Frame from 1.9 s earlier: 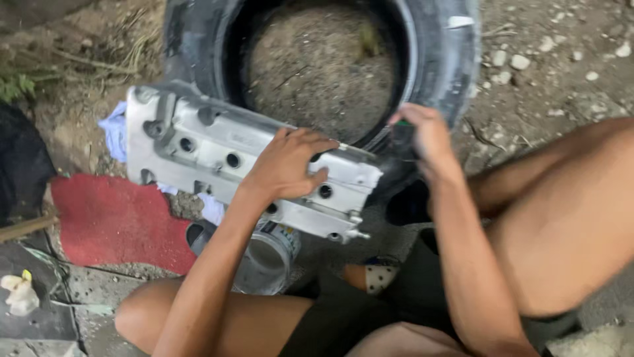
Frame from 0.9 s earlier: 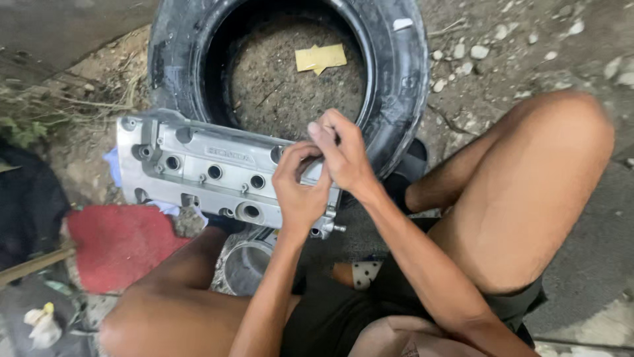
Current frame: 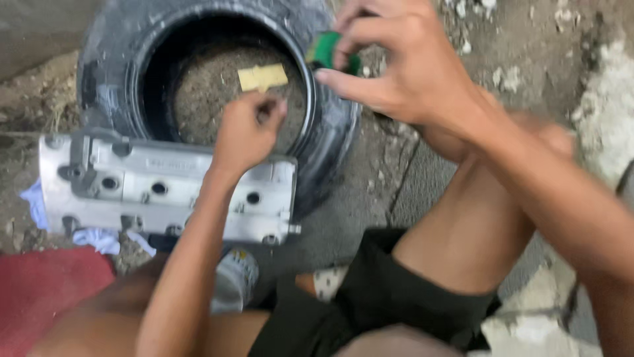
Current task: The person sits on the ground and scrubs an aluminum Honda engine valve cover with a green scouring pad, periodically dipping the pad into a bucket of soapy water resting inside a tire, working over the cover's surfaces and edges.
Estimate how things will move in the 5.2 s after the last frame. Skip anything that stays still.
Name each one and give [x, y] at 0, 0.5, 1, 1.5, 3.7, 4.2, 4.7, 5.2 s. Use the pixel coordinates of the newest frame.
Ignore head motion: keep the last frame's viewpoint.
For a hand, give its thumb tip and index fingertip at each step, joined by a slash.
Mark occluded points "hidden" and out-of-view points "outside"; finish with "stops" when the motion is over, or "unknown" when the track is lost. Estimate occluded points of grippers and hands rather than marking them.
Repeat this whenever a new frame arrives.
aluminum Honda valve cover: [168, 190] [168, 190] [168, 190] [168, 190] [168, 190] [175, 180] [177, 199] [182, 209]
green scouring pad: [331, 53] [482, 69] [512, 83] [505, 101] hidden [325, 126] [304, 155] [317, 164]
sandpaper sheet, gray with yellow back: [263, 76] [263, 76] [274, 83] [292, 12] [317, 5] [317, 5] hidden hidden
left hand: [281, 109]/[280, 105] [259, 92]/[249, 78] [266, 94]/[248, 78] [280, 32]/[273, 23] [94, 143]/[61, 137] [283, 181]/[271, 136] [279, 202]/[259, 170] [285, 204]/[262, 177]
right hand: [331, 80]/[350, 68] [429, 85]/[446, 65] [404, 74]/[415, 45] [478, 127]/[500, 90] [9, 67]/[44, 80] [312, 101]/[315, 118] [295, 151]/[306, 159] [303, 159]/[311, 160]

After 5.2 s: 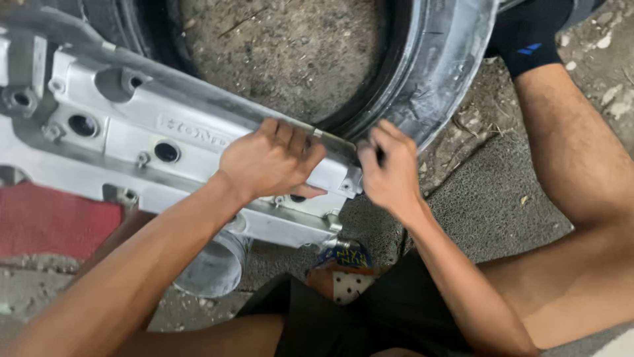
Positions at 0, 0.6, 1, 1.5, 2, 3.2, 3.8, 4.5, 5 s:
aluminum Honda valve cover: [173, 149] [168, 144] [182, 159] [176, 167] [169, 166] [164, 171] [171, 176] [164, 173] [155, 173]
green scouring pad: [378, 156] [361, 160] [364, 181] [371, 198] [365, 201] [364, 201] [366, 213] [362, 187] [366, 172]
left hand: [321, 193]/[298, 147] [315, 197]/[293, 151] [309, 211]/[297, 162] [309, 210]/[299, 167] [309, 208]/[298, 167] [294, 204]/[287, 173] [290, 188]/[286, 179] [290, 187]/[291, 175] [282, 227]/[308, 171]
right hand: [362, 143]/[372, 147] [361, 140]/[369, 152] [361, 161]/[375, 180] [357, 185]/[372, 192] [355, 187]/[371, 193] [355, 216]/[371, 207] [355, 220]/[369, 227] [355, 196]/[361, 197] [371, 187]/[373, 187]

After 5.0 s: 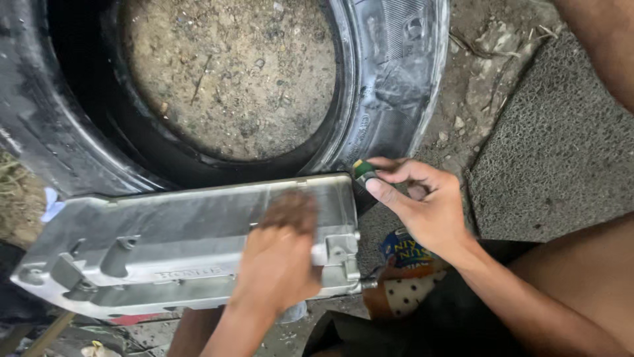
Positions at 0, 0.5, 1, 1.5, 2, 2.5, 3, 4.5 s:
aluminum Honda valve cover: [190, 250] [196, 253] [204, 251] [212, 253] [214, 253] [217, 249] [231, 236] [212, 240]
left hand: [305, 260]/[307, 197] [306, 257]/[325, 202] [247, 272]/[210, 199] [215, 273]/[229, 199] [167, 275]/[173, 201] [191, 267]/[207, 202] [206, 242]/[224, 179] outside
right hand: [376, 188]/[379, 186] [381, 183]/[381, 180] [383, 179]/[385, 179] [382, 180]/[385, 182] [382, 180]/[385, 182] [375, 180]/[376, 181] [370, 175]/[369, 172] [371, 168]/[371, 165]

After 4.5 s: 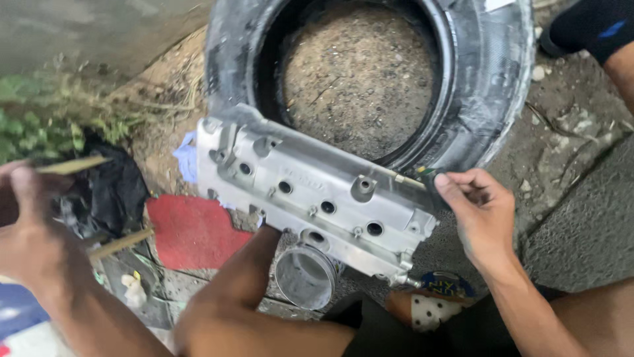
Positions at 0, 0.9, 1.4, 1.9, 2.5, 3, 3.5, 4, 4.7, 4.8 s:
green scouring pad: [431, 180] outside outside outside outside outside outside outside outside outside
small white plastic bucket: [306, 276] [265, 312] [247, 327] [78, 320] [258, 52] [381, 93] stops
left hand: [43, 182]/[55, 180] [306, 268]/[301, 260] [247, 324]/[241, 320] [123, 298]/[108, 286] [198, 79]/[200, 40] [352, 72]/[367, 55] [394, 116]/[379, 118] [393, 120]/[396, 144] [356, 182]/[344, 174] [312, 156]/[295, 165]
right hand: [443, 183]/[443, 181] [623, 72]/[626, 70] outside [498, 25]/outside outside outside outside outside unknown

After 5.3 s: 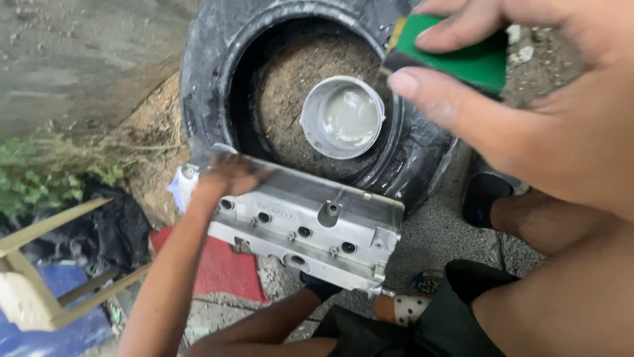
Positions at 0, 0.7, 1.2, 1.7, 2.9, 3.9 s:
green scouring pad: [448, 55] [560, 63] [558, 51] [458, 20] [427, 79] [447, 77]
left hand: [272, 170]/[251, 164] [371, 130]/[368, 127] [335, 127]/[336, 147] [254, 170]/[243, 161] [251, 176]/[244, 151] [217, 149]/[214, 146]
right hand: [422, 90]/[439, 58] [532, 138]/[561, 63] [541, 75]/[534, 39] [421, 57]/[432, 19] [394, 100]/[418, 59] [412, 100]/[439, 71]

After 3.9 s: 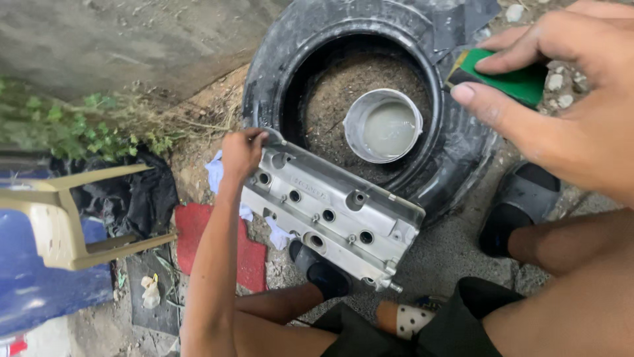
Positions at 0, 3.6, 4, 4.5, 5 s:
green scouring pad: [497, 77] hidden [526, 37] [391, 129] hidden
left hand: [268, 134]/[266, 132] [351, 173]/[345, 144] [301, 142]/[284, 118] [303, 154]/[300, 151] [312, 151]/[306, 158]
right hand: [464, 93]/[491, 72] [546, 28]/[556, 12] [499, 56]/[523, 42] [393, 141]/[393, 128] [402, 124]/[400, 124]

